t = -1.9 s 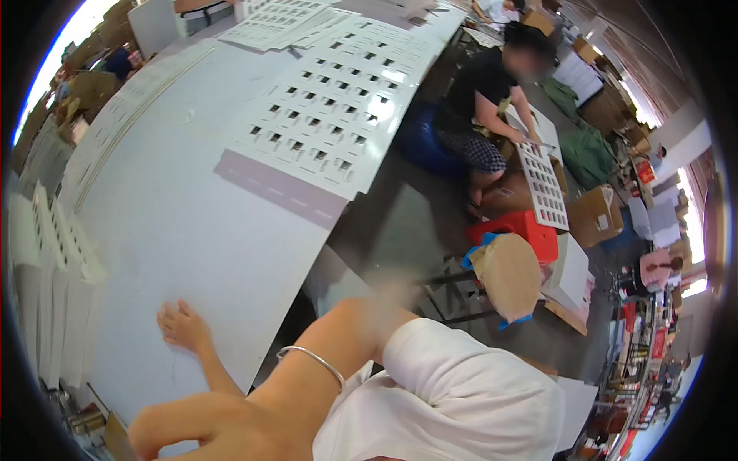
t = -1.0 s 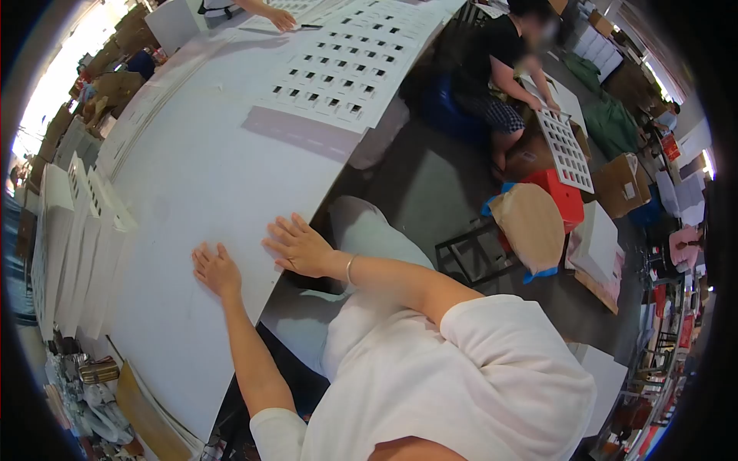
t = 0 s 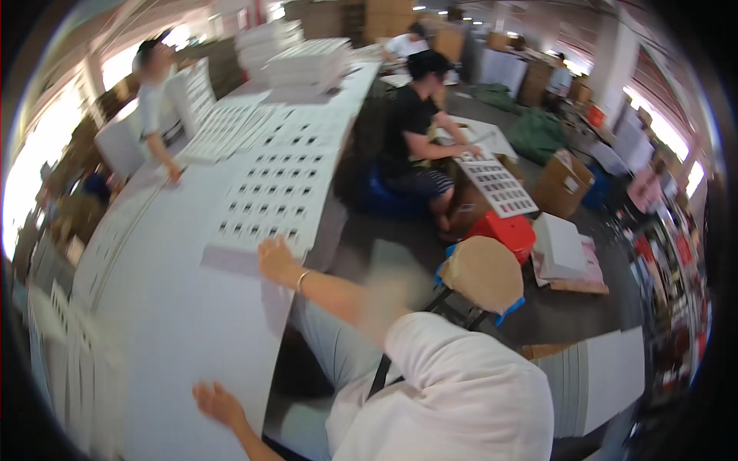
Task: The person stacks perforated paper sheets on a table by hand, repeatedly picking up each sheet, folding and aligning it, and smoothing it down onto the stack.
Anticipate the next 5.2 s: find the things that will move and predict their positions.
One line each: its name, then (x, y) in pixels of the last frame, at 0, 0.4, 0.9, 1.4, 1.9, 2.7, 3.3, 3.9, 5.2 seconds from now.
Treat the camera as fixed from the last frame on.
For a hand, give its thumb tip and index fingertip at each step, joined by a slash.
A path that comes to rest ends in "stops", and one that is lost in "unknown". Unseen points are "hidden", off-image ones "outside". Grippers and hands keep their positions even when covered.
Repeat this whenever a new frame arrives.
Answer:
white perforated paper sheet: (271, 204) (272, 199) (272, 199) (268, 203) (183, 278) (219, 338) (214, 324) (225, 335) (225, 335)
white perforated paper sheet: hidden hidden hidden hidden (229, 209) (229, 209) (229, 209) (229, 209) (217, 221)
left hand: (214, 385)/(201, 384) (214, 383)/(200, 382) (215, 379)/(198, 379) (209, 384)/(196, 383) (180, 379)/(193, 369) (186, 390)/(195, 397) (158, 349)/(137, 348) (199, 375)/(176, 380) (193, 370)/(170, 374)
right hand: (262, 264)/(262, 250) (264, 243)/(263, 235) (270, 249)/(273, 247) (267, 224)/(268, 224) (169, 235)/(171, 242) (198, 295)/(184, 282) (246, 419)/(221, 403) (240, 418)/(216, 404) (212, 204)/(219, 202)

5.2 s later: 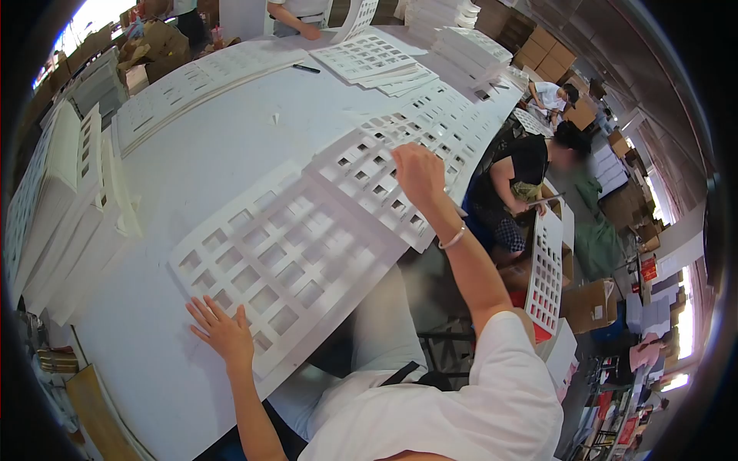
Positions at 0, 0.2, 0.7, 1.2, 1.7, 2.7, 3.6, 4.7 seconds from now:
white perforated paper sheet: (381, 175) (348, 169) (305, 258) (265, 266) (249, 273) (272, 263) (272, 263) hidden
white perforated paper sheet: hidden hidden (402, 167) (402, 167) (402, 167) (402, 167) (390, 176) (290, 251)
left hand: (238, 307)/(204, 297) (241, 285)/(234, 276) (238, 290)/(247, 291) (193, 295)/(200, 313) (201, 295)/(203, 311) (239, 309)/(206, 299) (239, 309)/(206, 300) (194, 308)/(206, 303)
right hand: (391, 157)/(397, 158) (399, 124)/(388, 137) (385, 189)/(392, 190) (333, 198)/(342, 187) (269, 373)/(242, 354) (284, 345)/(271, 330) (400, 189)/(406, 193) (368, 195)/(372, 200)

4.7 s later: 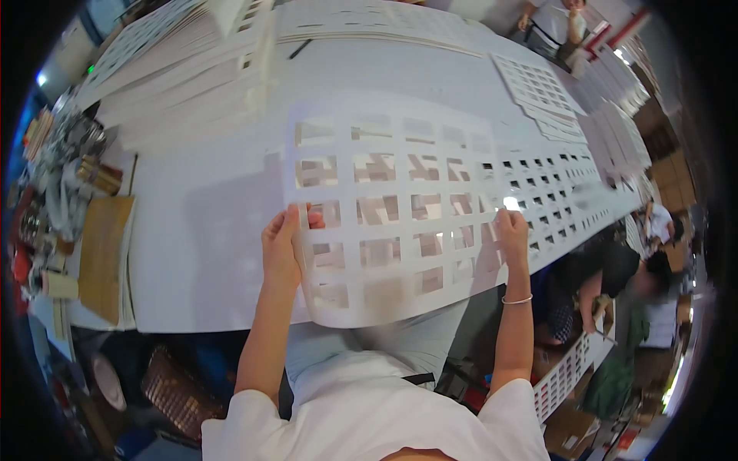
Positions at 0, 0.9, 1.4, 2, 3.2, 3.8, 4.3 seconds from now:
white perforated paper sheet: (398, 213) (372, 208) (375, 215) (375, 215) hidden hidden hidden
white perforated paper sheet: (547, 205) (547, 205) (547, 205) (547, 205) (418, 224) (400, 199) (371, 209)
left hand: (297, 208)/(310, 211) (291, 203)/(280, 198) (315, 172)/(293, 150) (326, 232)/(300, 206) (333, 203)/(347, 220) (302, 201)/(320, 205) (295, 210)/(289, 229)
right hand: (499, 211)/(497, 216) (318, 306)/(307, 282) (317, 304)/(306, 280) (436, 245)/(448, 231) (511, 217)/(510, 224) (500, 205)/(498, 213) (418, 219)/(431, 197)

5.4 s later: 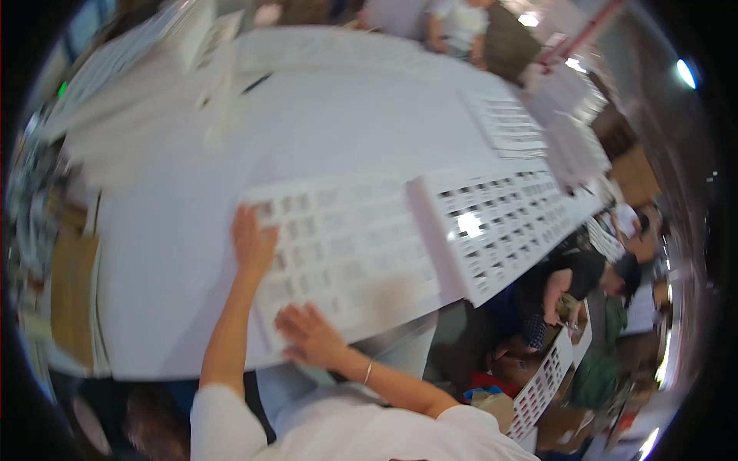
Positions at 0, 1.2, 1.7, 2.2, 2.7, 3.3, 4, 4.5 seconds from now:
white perforated paper sheet: (490, 228) (490, 228) (490, 228) (490, 228) (488, 232) (513, 226) (403, 240) (351, 243)
right hand: (288, 353)/(279, 321) (534, 189)/(584, 171) (534, 180)/(578, 153) (481, 207)/(501, 197) (457, 252)/(461, 248) (492, 207)/(490, 215) (486, 231)/(488, 237) (448, 216)/(449, 225)

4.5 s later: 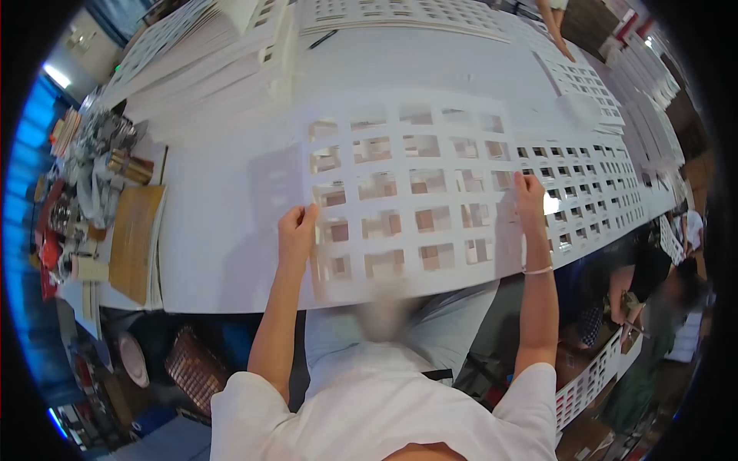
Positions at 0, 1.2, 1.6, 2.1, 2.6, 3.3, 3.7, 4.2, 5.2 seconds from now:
white perforated paper sheet: (567, 196) (567, 196) (567, 196) (567, 196) (567, 196) (552, 186) (543, 195) (441, 209) (403, 206)
left hand: (316, 206)/(315, 225) (339, 161)/(319, 138) (337, 196)/(311, 172) (343, 214)/(315, 188) (343, 213)/(316, 187) (343, 213)/(317, 187) (342, 213)/(317, 188) (351, 203)/(333, 178) (317, 208)/(304, 228)
right hand: (516, 174)/(517, 185) (328, 293)/(322, 263) (327, 293)/(322, 264) (506, 210)/(527, 196) (517, 216)/(529, 206) (536, 208)/(539, 207) (566, 199)/(567, 203) (563, 193)/(563, 202) (501, 191)/(510, 179)

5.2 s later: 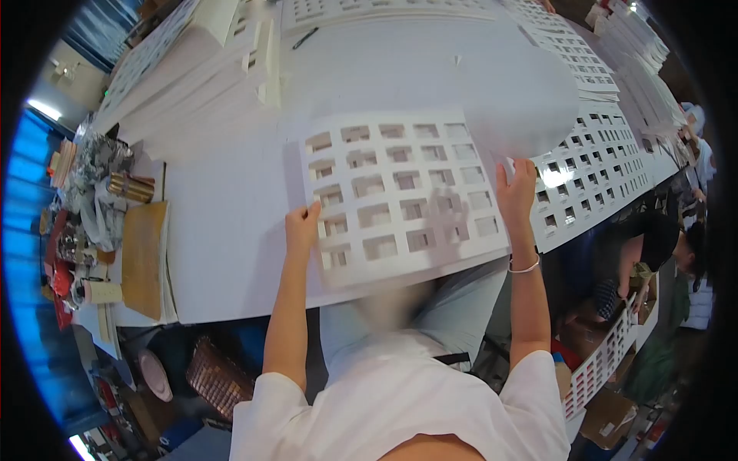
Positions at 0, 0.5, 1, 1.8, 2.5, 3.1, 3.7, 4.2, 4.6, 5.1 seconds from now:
white perforated paper sheet: (571, 184) (571, 184) (571, 184) (571, 184) (555, 164) (449, 173) (408, 181) (398, 178) (398, 183) (399, 187)
left hand: (318, 204)/(307, 225) (321, 203)/(316, 224) (319, 176)/(296, 159) (353, 206)/(322, 185) (353, 207)/(323, 185) (348, 188)/(343, 186) (310, 202)/(315, 217) (317, 200)/(314, 210) (313, 171)/(297, 163) (334, 150)/(309, 133)
right hand: (498, 168)/(506, 155) (343, 290)/(324, 261) (344, 291)/(330, 264) (347, 285)/(341, 264) (530, 188)/(534, 191) (560, 145)/(553, 158) (522, 182)/(526, 176) (357, 268)/(346, 244) (343, 292)/(332, 264) (344, 291)/(331, 263)

